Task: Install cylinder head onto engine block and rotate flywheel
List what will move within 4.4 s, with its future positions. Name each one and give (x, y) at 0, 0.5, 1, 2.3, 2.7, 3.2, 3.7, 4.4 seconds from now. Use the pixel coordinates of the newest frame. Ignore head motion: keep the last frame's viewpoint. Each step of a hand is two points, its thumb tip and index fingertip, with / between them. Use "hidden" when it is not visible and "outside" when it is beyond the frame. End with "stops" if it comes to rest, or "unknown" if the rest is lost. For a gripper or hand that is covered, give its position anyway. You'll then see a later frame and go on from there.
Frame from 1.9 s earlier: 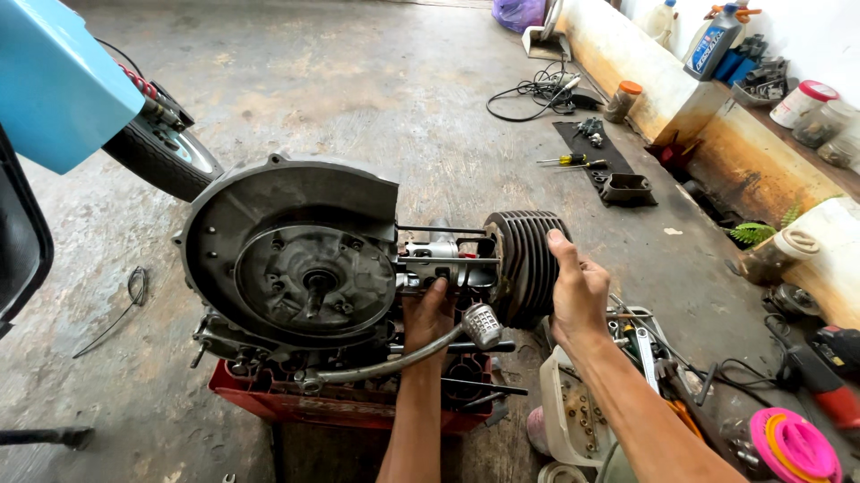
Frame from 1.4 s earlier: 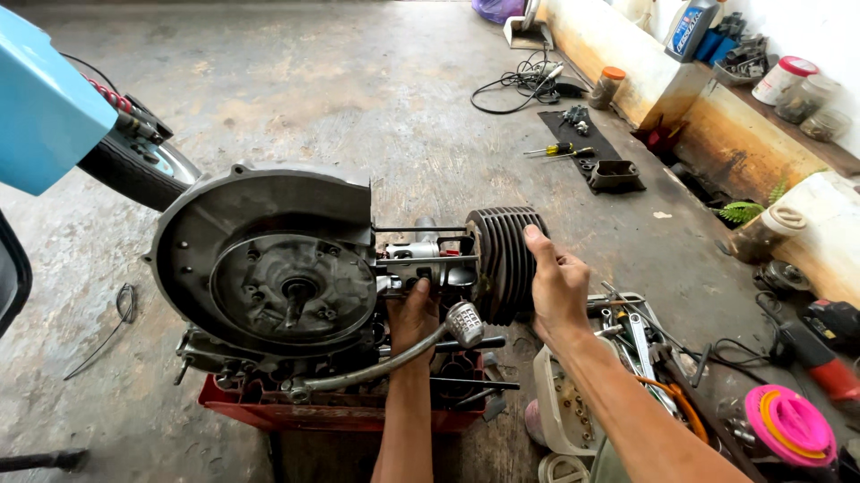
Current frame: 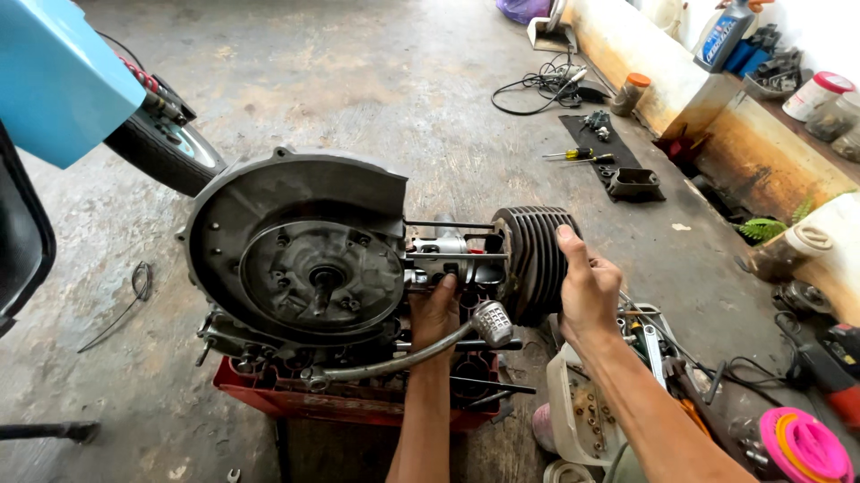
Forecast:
dark finned engine cylinder: (535, 263) (533, 262) (532, 261) (530, 256) (534, 245) stops
left hand: (455, 271)/(435, 259) (452, 271)/(435, 258) (455, 273)/(439, 255) (449, 267)/(445, 247) (445, 283)/(427, 253) (452, 285)/(426, 256) (445, 292)/(415, 272) (440, 292)/(424, 285)
right hand: (573, 248)/(564, 266) (573, 247)/(564, 263) (571, 252)/(562, 267) (554, 240)/(549, 265) (558, 232)/(572, 275) stops

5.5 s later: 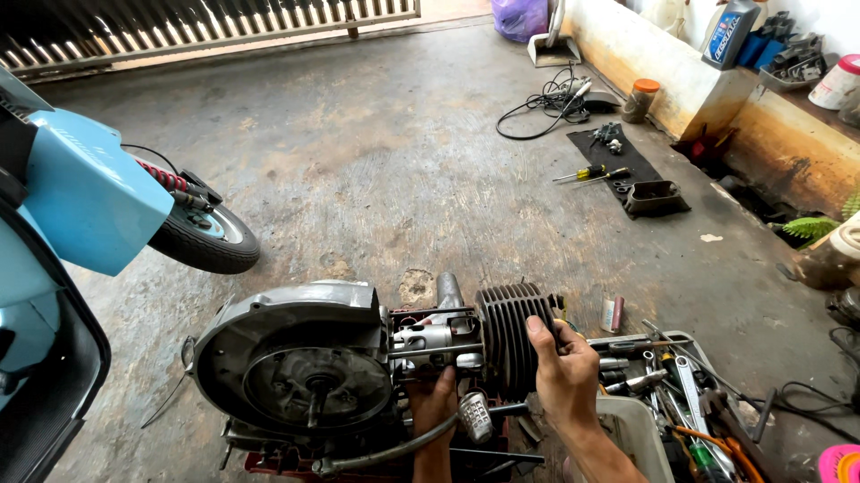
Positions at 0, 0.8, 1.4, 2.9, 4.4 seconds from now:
left hand: (449, 371)/(420, 349) (450, 369)/(426, 351) (450, 368)/(432, 343) (442, 382)/(435, 352) (420, 334)/(418, 329)

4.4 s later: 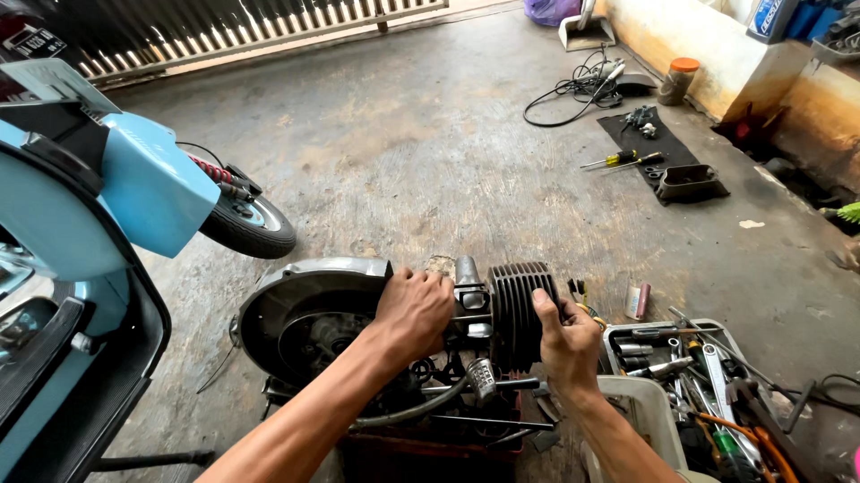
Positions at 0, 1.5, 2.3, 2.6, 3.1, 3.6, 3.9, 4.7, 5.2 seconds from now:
left hand: (432, 305)/(430, 301) (440, 325)/(453, 307) (439, 325)/(450, 315) (439, 330)/(451, 317) (443, 332)/(452, 315) (443, 332)/(451, 314) (443, 332)/(452, 312) (441, 335)/(453, 306) (438, 323)/(450, 305)
right hand: (538, 294)/(557, 335) (540, 300)/(539, 316) (540, 300)/(540, 319) (540, 299)/(540, 320) (539, 301)/(540, 321) (541, 302)/(541, 318) (541, 300)/(542, 315) (540, 297)/(541, 314) (540, 293)/(545, 325)

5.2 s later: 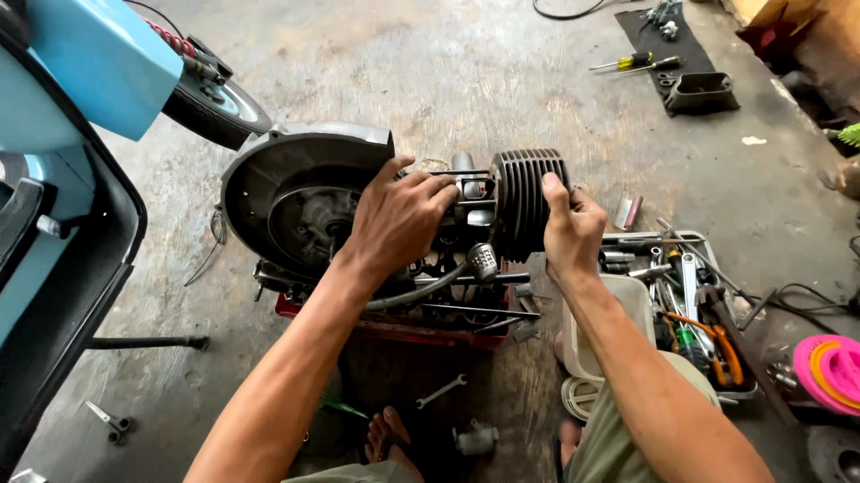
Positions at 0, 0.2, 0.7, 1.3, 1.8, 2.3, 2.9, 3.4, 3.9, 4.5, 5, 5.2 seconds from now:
left hand: (437, 208)/(451, 190) (441, 207)/(453, 188) (441, 207)/(453, 189) (440, 206)/(450, 188) (442, 205)/(451, 190) (444, 226)/(456, 205) (440, 251)/(434, 257) (449, 221)/(440, 231) (453, 204)/(448, 211) (457, 205)/(454, 207) (472, 203)/(457, 208) (467, 201)/(457, 207)

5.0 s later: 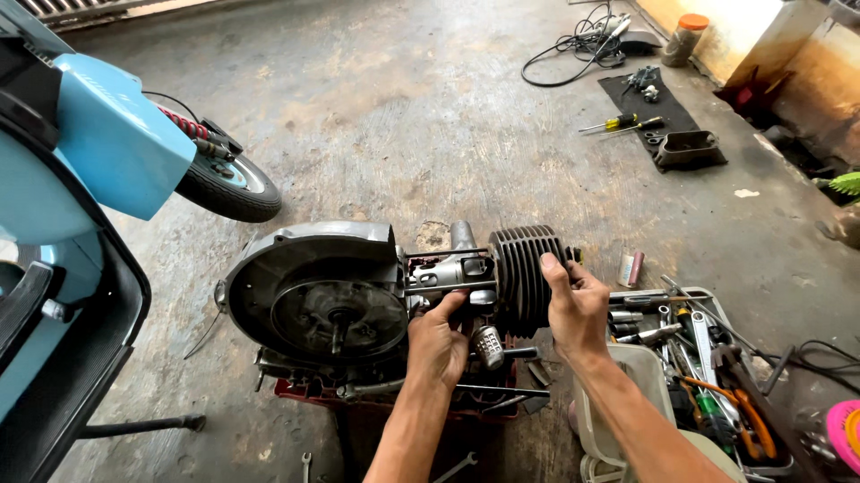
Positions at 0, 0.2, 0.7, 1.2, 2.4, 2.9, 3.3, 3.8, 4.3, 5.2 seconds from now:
left hand: (472, 284)/(457, 287) (468, 283)/(457, 286) (468, 288)/(461, 287) (462, 286)/(461, 288) (469, 268)/(461, 278) (469, 262)/(462, 277) (467, 266)/(459, 281) (472, 262)/(462, 275) (461, 270)/(453, 271) (466, 261)/(461, 276)
right hand: (549, 266)/(546, 284) (548, 264)/(544, 280) (548, 266)/(544, 277) (548, 265)/(544, 278) (539, 261)/(537, 277) (541, 258)/(539, 275) (539, 262)/(539, 277) (542, 261)/(538, 280) (538, 258)/(561, 297) (543, 261)/(538, 283)

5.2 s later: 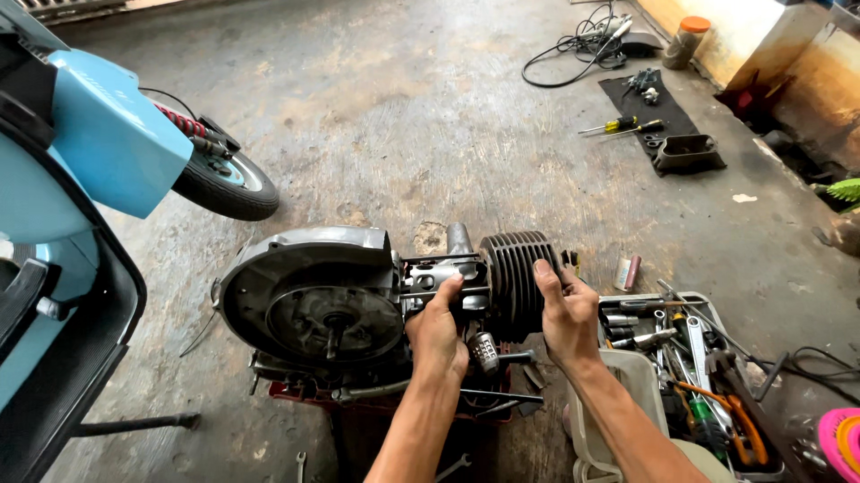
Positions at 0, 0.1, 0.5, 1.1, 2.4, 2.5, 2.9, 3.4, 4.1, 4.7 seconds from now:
left hand: (465, 270)/(460, 285) (467, 270)/(462, 285) (452, 326)/(458, 310) (454, 317)/(417, 309) (454, 313)/(434, 309) (456, 313)/(434, 310) (452, 314)/(427, 305) (467, 269)/(459, 285) stops

